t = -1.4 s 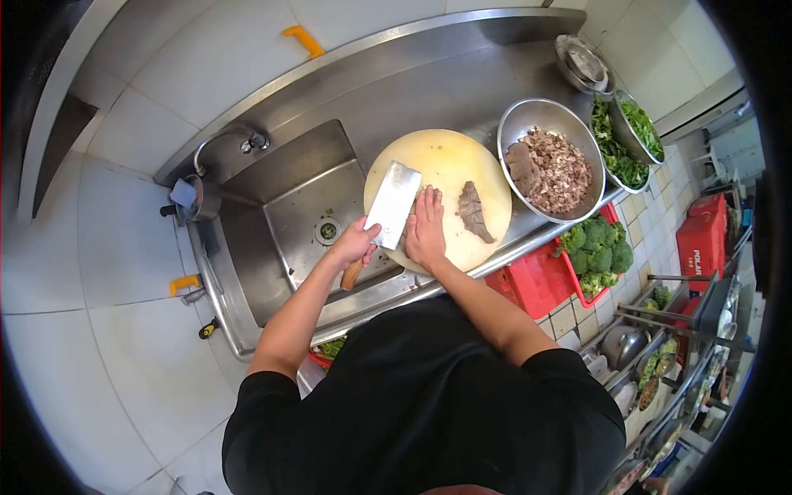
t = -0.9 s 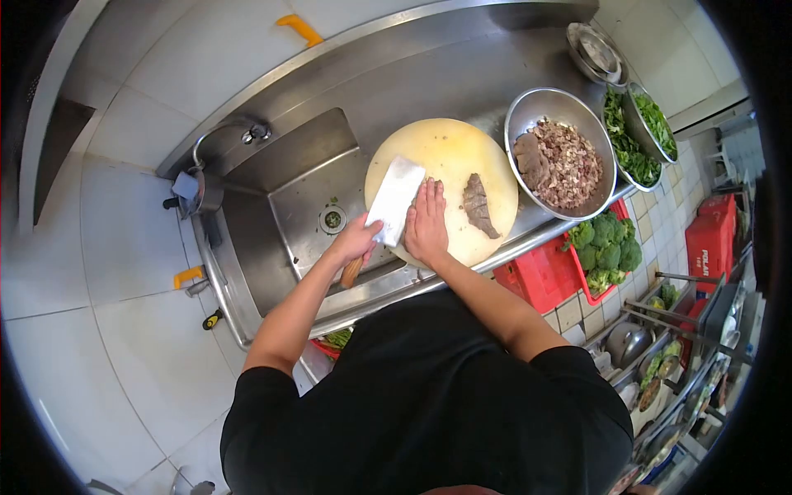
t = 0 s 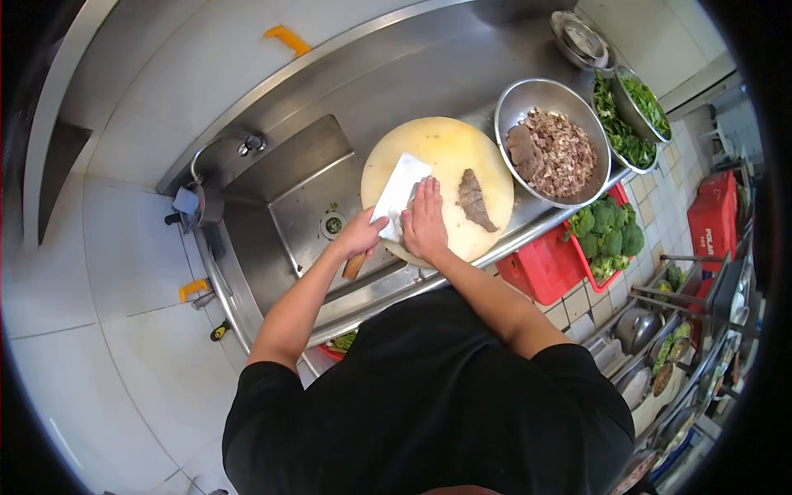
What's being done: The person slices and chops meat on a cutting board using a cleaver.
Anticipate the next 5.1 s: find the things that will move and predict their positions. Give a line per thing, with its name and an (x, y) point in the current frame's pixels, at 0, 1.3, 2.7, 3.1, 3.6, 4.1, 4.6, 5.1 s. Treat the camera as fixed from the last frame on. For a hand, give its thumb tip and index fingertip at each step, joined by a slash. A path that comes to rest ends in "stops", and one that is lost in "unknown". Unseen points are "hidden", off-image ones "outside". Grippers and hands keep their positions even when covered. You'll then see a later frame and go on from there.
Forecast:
steel cleaver with wooden handle: (396, 203) (392, 224) (408, 206) (405, 226) (400, 241) (395, 265) (398, 260) (407, 232)
left hand: (389, 218)/(390, 221) (385, 242)/(386, 242) (399, 234)/(399, 236) (402, 251)/(399, 250) (400, 264)/(396, 257) (391, 279)/(383, 269) (392, 281)/(386, 281) (399, 252)/(392, 249)

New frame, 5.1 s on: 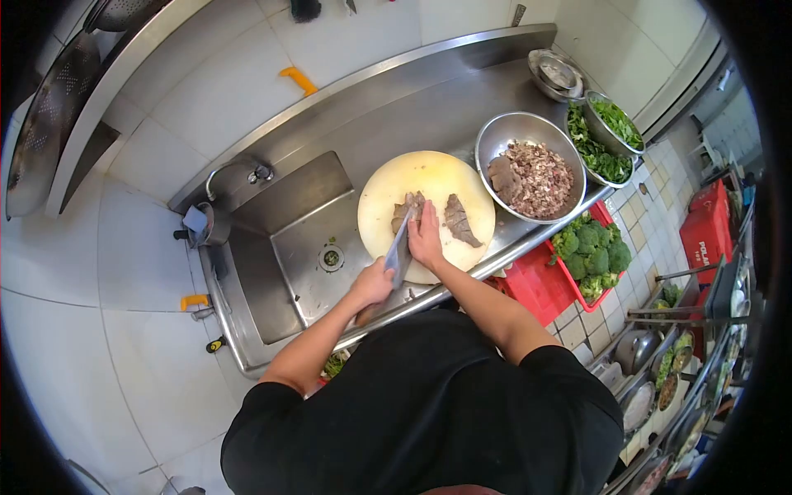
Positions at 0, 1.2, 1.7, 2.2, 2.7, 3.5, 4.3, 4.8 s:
steel cleaver with wooden handle: (398, 250) (410, 206) (407, 238) (408, 238) (410, 238) (404, 245) (357, 230) (353, 247)
broad slice of pink meat: hidden (416, 233) (421, 236) (434, 235) (433, 235) (466, 218) stops
left hand: (391, 268)/(385, 267) (404, 233)/(398, 232) (394, 270)/(385, 269) (396, 266)/(389, 264) (399, 266)/(391, 264) (392, 271)/(388, 267) (352, 249)/(356, 247) (351, 264)/(353, 265)
right hand: (411, 220)/(427, 201) (422, 208)/(434, 190) (430, 209)/(436, 206) (431, 219)/(435, 216) (436, 216)/(439, 217) (462, 217)/(462, 217) (448, 195)/(453, 177) (388, 225)/(393, 200)

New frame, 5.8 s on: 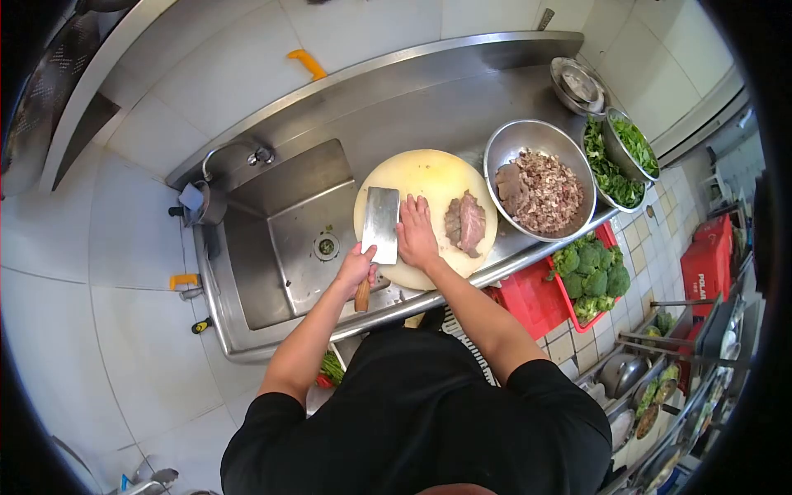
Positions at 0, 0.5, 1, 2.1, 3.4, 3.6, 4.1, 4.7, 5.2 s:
steel cleaver with wooden handle: (380, 230) (377, 240) (387, 215) (385, 241) (399, 215) (398, 219) (401, 223) (392, 258) (392, 263)
left hand: (375, 244)/(377, 246) (371, 258)/(374, 254) (382, 233)/(384, 234) (379, 260)/(381, 261) (395, 238)/(395, 241) (392, 242)/(394, 244) (394, 247)/(393, 251) (387, 280)/(386, 282) (386, 284)/(381, 285)
right hand: (397, 224)/(404, 201) (391, 230)/(408, 201) (393, 229)/(410, 199) (396, 226)/(422, 201) (423, 209)/(436, 190) (398, 223)/(421, 199) unknown

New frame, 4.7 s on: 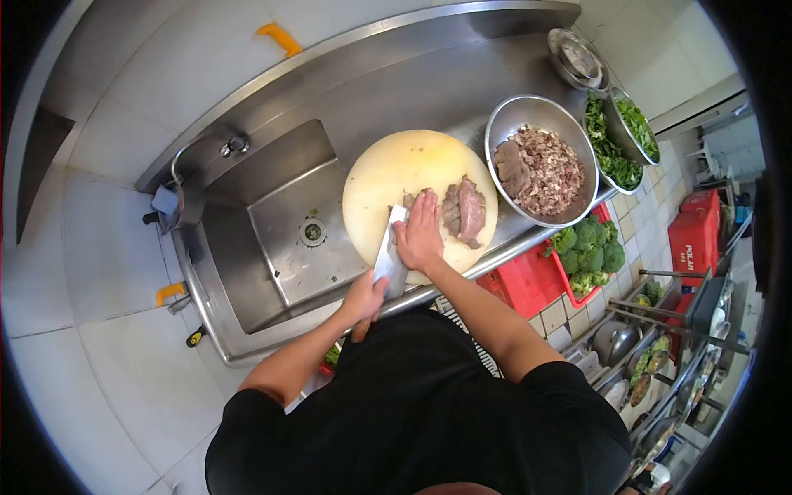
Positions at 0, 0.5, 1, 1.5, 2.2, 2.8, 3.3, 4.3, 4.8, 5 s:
steel cleaver with wooden handle: (390, 254) (390, 258) (391, 263) (371, 298) (360, 229) (408, 231) (366, 226) (368, 227) (379, 212) (369, 234)
chunk of brown-pink meat: (413, 208) (413, 208) (413, 208) (413, 208) (413, 208) (413, 208) (402, 231) hidden hidden hidden
thin slice of pink meat: hidden hidden hidden hidden (440, 204) (460, 209) (471, 205) stops
left hand: (387, 278)/(385, 279) (386, 282)/(380, 282) (386, 285)/(381, 288) (359, 317)/(355, 318) (355, 247)/(353, 251) (401, 252)/(395, 251) (358, 245)/(361, 246) (356, 243)/(357, 248) (370, 232)/(371, 235) (360, 257)/(361, 259)
right hand: (398, 223)/(424, 195) (398, 220)/(428, 195) (397, 219)/(429, 194) (420, 234)/(434, 202) (453, 206)/(461, 181) (454, 180)/(458, 178) (404, 219)/(415, 192) (374, 229)/(408, 192) unknown

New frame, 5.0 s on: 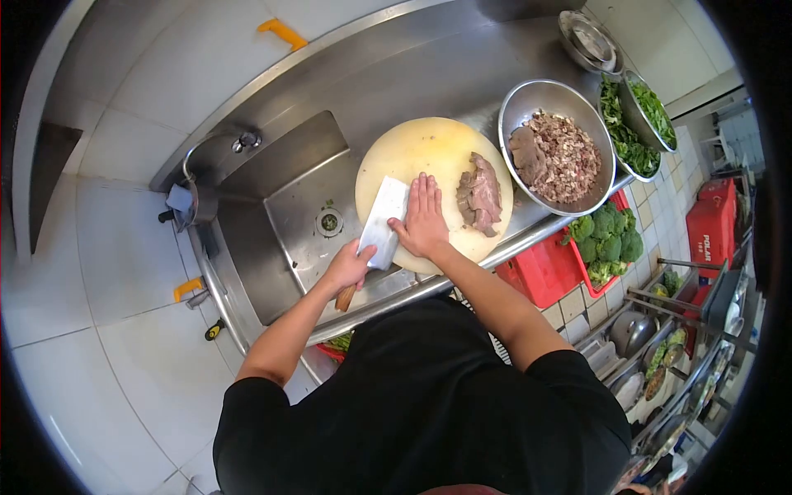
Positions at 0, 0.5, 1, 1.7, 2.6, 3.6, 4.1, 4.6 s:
steel cleaver with wooden handle: (382, 225) (399, 201) (389, 222) (403, 197) (390, 243) (386, 215) (381, 222) (361, 239)
left hand: (374, 248)/(375, 250) (392, 218)/(392, 224) (380, 250)/(382, 250) (393, 226)/(389, 235) (387, 261)/(380, 264) (374, 239)/(368, 243) (373, 246)/(371, 248) (356, 263)/(356, 262)

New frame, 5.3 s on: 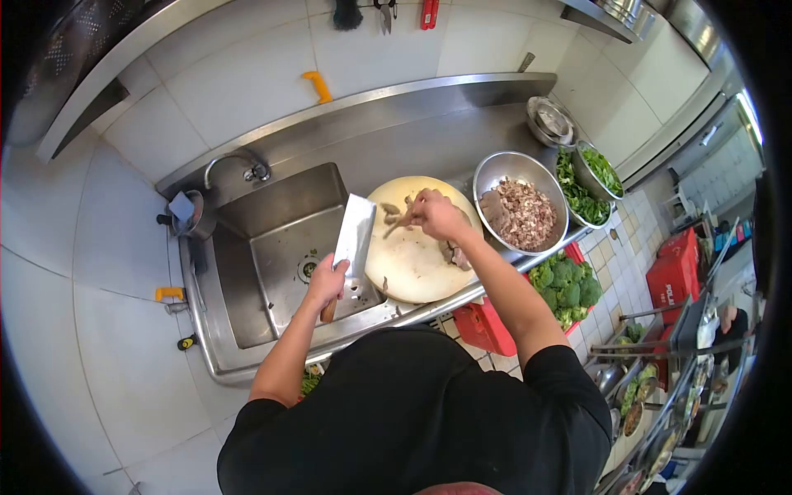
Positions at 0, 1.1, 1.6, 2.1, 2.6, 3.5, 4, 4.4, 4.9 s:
steel cleaver with wooden handle: (354, 239) (393, 231) (390, 228) (362, 234) (362, 271) (360, 271) (370, 267) (356, 239) (365, 257)
chunk of brown-pink meat: (408, 215) (413, 265) (432, 268) (438, 216) stops
small brown meat scraps: (390, 212) (390, 212) (390, 212) (390, 212) (390, 212) (403, 224) (420, 214) (415, 252) (408, 262)
left hand: (347, 260)/(347, 261) (377, 250)/(369, 250) (374, 246)/(366, 247) (350, 255)/(343, 257) (350, 291)/(342, 291) (345, 292)/(342, 290) (353, 286)/(346, 287) (341, 263)/(335, 263) (352, 279)/(346, 279)
right hand: (417, 222)/(411, 217) (431, 261)/(425, 257) (455, 262)/(446, 257) (420, 250)/(424, 236) (403, 258)/(404, 252) (408, 228)/(413, 232) (419, 212)/(419, 217) (412, 263)/(416, 252) (404, 273)/(399, 256)

